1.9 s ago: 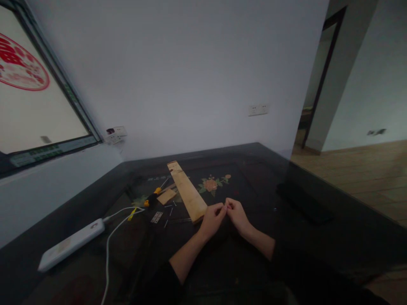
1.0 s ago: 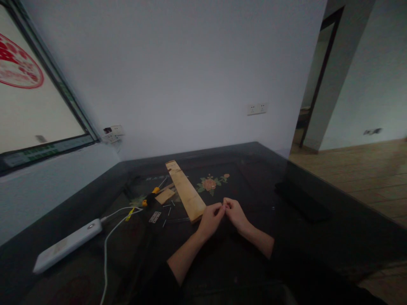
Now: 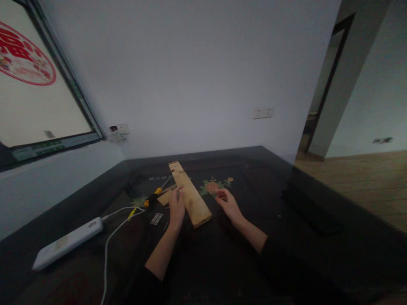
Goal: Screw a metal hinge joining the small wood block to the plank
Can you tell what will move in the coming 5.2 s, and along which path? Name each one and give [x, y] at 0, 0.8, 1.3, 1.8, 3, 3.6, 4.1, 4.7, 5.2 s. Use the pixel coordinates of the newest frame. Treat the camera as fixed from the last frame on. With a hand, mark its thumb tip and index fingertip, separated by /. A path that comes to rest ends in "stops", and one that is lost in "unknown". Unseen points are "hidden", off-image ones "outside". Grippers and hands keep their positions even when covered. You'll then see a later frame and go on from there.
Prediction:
long wooden plank: [189, 193] [189, 194] [196, 194] [215, 200] [224, 205] [225, 209] stops
small wood block: [164, 199] [164, 199] [164, 199] [164, 199] [164, 199] [164, 199] [164, 199] [170, 197] [179, 196]
left hand: [181, 191]/[183, 188] [188, 191]/[183, 186] [194, 198]/[191, 189] [215, 213]/[215, 200] [220, 216]/[219, 201] [204, 205]/[206, 200] [172, 200]/[171, 199] [177, 199]/[176, 198] [185, 201]/[186, 196]
right hand: [216, 199]/[216, 194] [197, 206]/[197, 196] [202, 215]/[201, 202] unknown

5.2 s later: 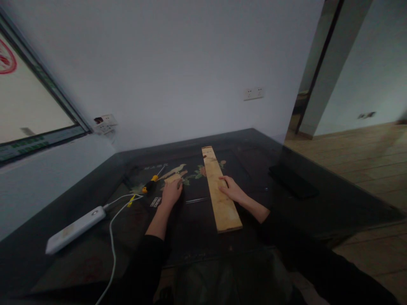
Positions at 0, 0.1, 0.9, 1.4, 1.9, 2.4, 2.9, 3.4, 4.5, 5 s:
small wood block: [173, 179] [174, 178] [186, 176] [203, 188] [201, 191] stops
bunch of metal screws: [167, 198] [167, 198] [167, 198] [167, 198] [167, 198] [172, 191] [175, 185] [182, 179] [184, 187] [184, 187]
left hand: [181, 184]/[181, 180] [181, 184]/[181, 179] [189, 178]/[182, 171] [206, 193]/[201, 183] [166, 195]/[168, 189] [179, 194]/[177, 187] [180, 187]/[179, 185] [188, 180]/[187, 182] [186, 175]/[188, 176] [157, 204]/[155, 199]

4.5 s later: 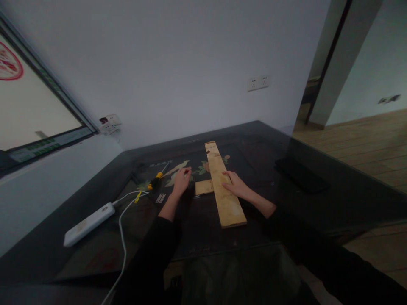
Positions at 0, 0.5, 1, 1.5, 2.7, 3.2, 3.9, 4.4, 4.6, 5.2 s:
long wooden plank: [221, 182] [221, 182] [221, 182] [221, 182] [221, 182] [220, 183] [221, 183] [225, 189] [226, 193] [227, 195]
metal hinge: [161, 198] [161, 197] [162, 201] [160, 204] [165, 207] [205, 184] [205, 181] [208, 185] stops
left hand: [189, 171]/[191, 172] [161, 200]/[160, 195] [159, 205]/[162, 198] [155, 211]/[165, 201] [169, 202]/[167, 201] [208, 180]/[203, 178] [207, 176]/[203, 174] [212, 179]/[208, 176] stops
right hand: [223, 184]/[221, 174] [223, 185]/[222, 174] [224, 185]/[222, 175] [224, 185]/[221, 176] [223, 186]/[220, 175] [212, 185]/[213, 174] [211, 186]/[212, 174] [215, 193]/[215, 179] [215, 197]/[216, 182] [208, 180]/[213, 185]

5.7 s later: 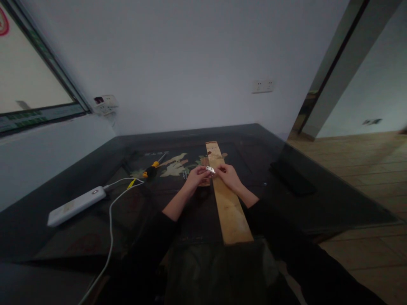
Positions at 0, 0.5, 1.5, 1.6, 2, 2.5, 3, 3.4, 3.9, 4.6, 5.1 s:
yellow and black screwdriver: [152, 169] [152, 169] [152, 169] [152, 169] [153, 166] [170, 149] [239, 164] [239, 165] [240, 170] stops
right hand: [214, 170]/[215, 173] [211, 172]/[212, 176] [161, 166]/[160, 167] [157, 168]/[155, 169] [143, 174]/[144, 174] [170, 150]/[165, 148] [238, 166]/[235, 160] [238, 169]/[236, 165] [240, 176]/[239, 169] [215, 167]/[214, 170] [213, 174]/[217, 177]

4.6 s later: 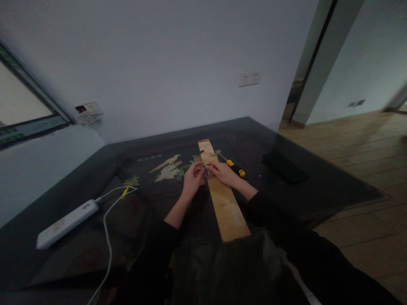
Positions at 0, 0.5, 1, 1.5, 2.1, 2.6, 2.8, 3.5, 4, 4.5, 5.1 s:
left hand: [204, 170]/[204, 165] [206, 171]/[204, 172] [208, 170]/[208, 172] [209, 171]/[208, 171] [206, 170]/[206, 171] [207, 171]/[204, 171] [209, 171]/[205, 172] [208, 173]/[206, 169] [207, 170]/[206, 168] [209, 173]/[206, 173] [211, 173]/[211, 173]
right hand: [206, 167]/[206, 170] [205, 174]/[210, 176] [207, 175]/[212, 176] [207, 175]/[211, 176] [206, 175]/[207, 173] [207, 170]/[210, 174] stops

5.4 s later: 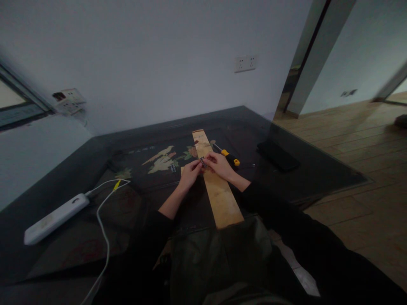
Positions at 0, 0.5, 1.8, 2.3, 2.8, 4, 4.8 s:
metal hinge: [202, 161] [202, 162] hidden hidden [191, 165] [200, 162] [200, 163]

